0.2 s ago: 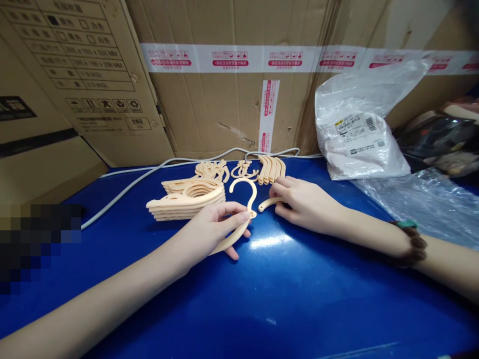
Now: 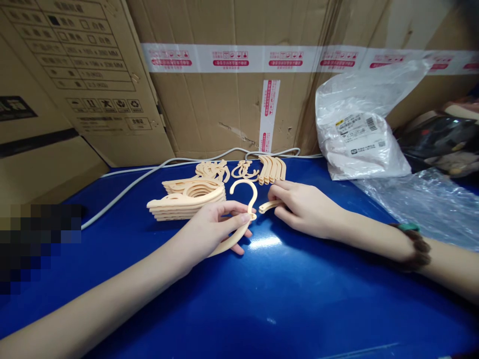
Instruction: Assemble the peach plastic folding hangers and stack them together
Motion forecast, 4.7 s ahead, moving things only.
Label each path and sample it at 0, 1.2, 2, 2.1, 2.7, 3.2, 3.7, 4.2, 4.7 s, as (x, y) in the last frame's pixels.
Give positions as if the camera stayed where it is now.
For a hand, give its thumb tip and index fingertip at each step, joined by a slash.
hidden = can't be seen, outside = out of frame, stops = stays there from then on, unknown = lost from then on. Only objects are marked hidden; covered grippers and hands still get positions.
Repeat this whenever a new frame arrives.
peach folding hanger with hook: (246, 216) (245, 221) (246, 225) (246, 225) (247, 226) stops
curved peach hanger arm: (272, 204) (285, 208) (285, 210) (285, 210) (286, 215) (285, 215) (286, 218) (288, 221) (291, 223)
left hand: (260, 216)/(255, 218) (257, 212)/(257, 221) (257, 220)/(260, 221) (257, 220)/(261, 221) (257, 222)/(257, 226) (257, 222)/(257, 224) (260, 223)/(258, 227) (260, 224)/(261, 228) (259, 223)/(262, 225)
right hand: (275, 206)/(277, 208) (260, 228)/(272, 230) (261, 230)/(275, 232) (261, 231)/(274, 233) (259, 235)/(272, 236) (259, 234)/(274, 237) (257, 233)/(274, 236) (259, 232)/(275, 240) (258, 229)/(272, 242)

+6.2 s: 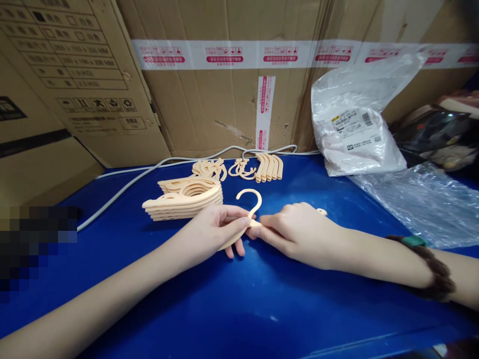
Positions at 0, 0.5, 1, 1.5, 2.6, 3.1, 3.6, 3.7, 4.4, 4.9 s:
peach folding hanger with hook: (249, 219) (258, 226) (262, 231) (258, 230) (276, 242) (282, 242) (282, 233) (282, 233) (282, 232) (263, 221)
curved peach hanger arm: (286, 218) (273, 228) (288, 213) (280, 214) (271, 196) (267, 198) (268, 202) (268, 203) (269, 203) (265, 202)
left hand: (260, 224)/(257, 233) (264, 234)/(262, 242) (262, 238)/(261, 242) (259, 238)/(260, 233) (269, 259)/(266, 243) (263, 252)/(250, 249) (253, 244)/(258, 238) (254, 244)/(259, 238) (256, 242)/(255, 237) (202, 150)/(202, 153)
right hand: (254, 229)/(272, 242) (266, 237)/(282, 242) (272, 233)/(289, 217) (278, 212)/(274, 208) (273, 212)/(275, 219) (282, 208)/(273, 213) (277, 201)/(274, 209) (277, 202)/(274, 209) (277, 202)/(272, 210) (259, 241)/(253, 233)

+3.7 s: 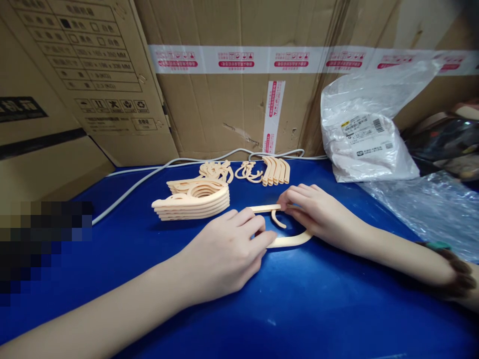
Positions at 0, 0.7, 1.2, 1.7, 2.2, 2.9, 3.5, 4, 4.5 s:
peach folding hanger with hook: (293, 239) (294, 237) (275, 225) (293, 209) (293, 213) (295, 212) (299, 209) (292, 211) (290, 216)
curved peach hanger arm: (278, 207) (279, 207) (277, 206) (288, 201) (291, 197) (292, 195) (298, 192) (294, 193) (291, 194)
small peach hanger end clip: hidden hidden hidden hidden hidden (221, 166) (275, 124) (258, 228) (255, 230)
left hand: (265, 249)/(270, 243) (268, 247)/(266, 242) (215, 152)/(214, 155) (223, 160)/(217, 160) (226, 163)/(215, 163) (225, 168)/(218, 167) (259, 132)/(261, 128) (253, 223)/(245, 235) (255, 231)/(247, 245)
right hand: (288, 207)/(285, 214) (288, 206)/(283, 214) (272, 247)/(264, 238) (274, 238)/(276, 241) (276, 242)/(277, 239) (277, 238)/(277, 236) (283, 235)/(269, 228) (283, 238)/(280, 240) (282, 242)/(277, 244)

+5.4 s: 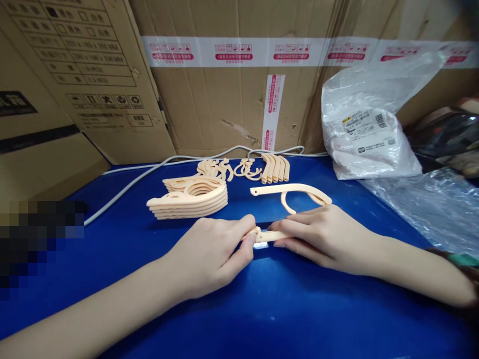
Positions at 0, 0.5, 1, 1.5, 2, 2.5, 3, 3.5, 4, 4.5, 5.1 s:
peach folding hanger with hook: (291, 212) (290, 215) (290, 218) stops
curved peach hanger arm: (292, 187) (292, 191) (290, 194) (289, 200) (290, 197) (290, 197) (291, 197) (292, 196) (290, 198) (291, 200) (291, 196)
small peach hanger end clip: (255, 234) (253, 237) (255, 240) (255, 244) (251, 244) (249, 244) (249, 246) (249, 247) stops
left hand: (255, 236)/(247, 248) (257, 244)/(242, 246) (254, 240)/(240, 248) (260, 245)/(239, 248) (258, 246)/(242, 251) (256, 246)/(243, 251) (254, 248)/(242, 254) (255, 248)/(242, 255) stops
right hand: (280, 243)/(272, 238) (280, 245)/(287, 246) (279, 247)/(288, 250) (279, 249)/(291, 253) (279, 247)/(290, 250) (279, 246)/(289, 249) (280, 248)/(289, 251) (280, 247)/(288, 250) (280, 248)/(287, 250) (285, 251)/(285, 252) (288, 248)/(275, 245)

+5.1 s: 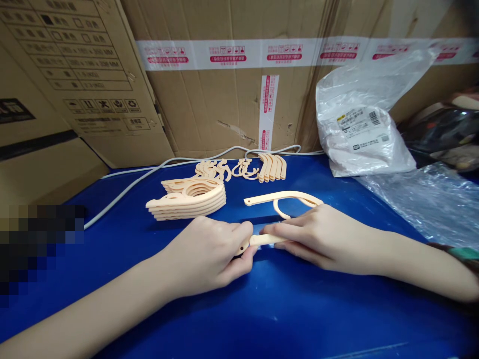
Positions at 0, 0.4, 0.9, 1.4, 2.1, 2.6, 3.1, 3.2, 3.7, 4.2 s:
peach folding hanger with hook: (286, 217) (285, 221) (273, 221) (284, 226) (286, 234) (288, 241) stops
curved peach hanger arm: (284, 194) (286, 201) (276, 197) (283, 202) (284, 203) (284, 204) (285, 203) stops
small peach hanger end clip: (242, 247) (242, 244) (237, 238) (239, 242) (244, 252) (244, 245) (256, 223) (258, 226) (263, 238) (263, 237)
left hand: (249, 246)/(237, 254) (250, 245)/(236, 254) (247, 237)/(234, 247) (248, 240)/(234, 251) (243, 258)/(237, 262) (240, 261)/(250, 264) (243, 256)/(258, 264) (244, 254)/(259, 262) (247, 243)/(267, 241) (272, 274)/(263, 244)
right hand: (282, 245)/(270, 242) (284, 248)/(271, 242) (287, 228)/(278, 224) (294, 199)/(296, 204) (289, 206)/(287, 206) (288, 207)/(286, 206) (289, 207)/(286, 205) (290, 207)/(285, 203) (291, 206)/(285, 202) (293, 206)/(276, 199)

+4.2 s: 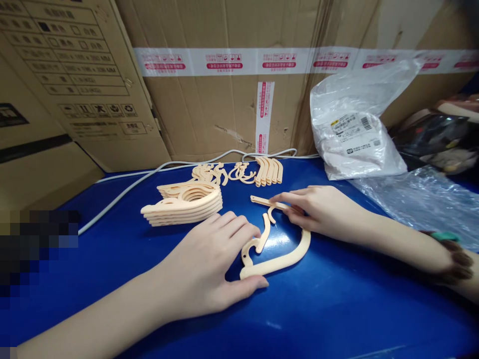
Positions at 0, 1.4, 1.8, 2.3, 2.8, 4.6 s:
peach folding hanger with hook: (283, 246) (278, 245) (275, 252) (247, 255) (238, 251) (250, 249)
curved peach hanger arm: (284, 206) (279, 224) (278, 232) (253, 270) (248, 268) (254, 258)
small peach hanger end clip: (258, 242) (253, 240) (251, 235) (252, 231) (249, 227) hidden
left hand: (267, 280)/(258, 249) (239, 248)/(259, 244) (240, 240)/(234, 253) (241, 239)/(241, 239) (227, 232)/(230, 234) (256, 269)/(256, 264)
right hand: (288, 211)/(272, 203) (286, 229)/(264, 221) (281, 239)/(260, 225) (277, 247)/(264, 242) (273, 257)/(276, 258) unknown

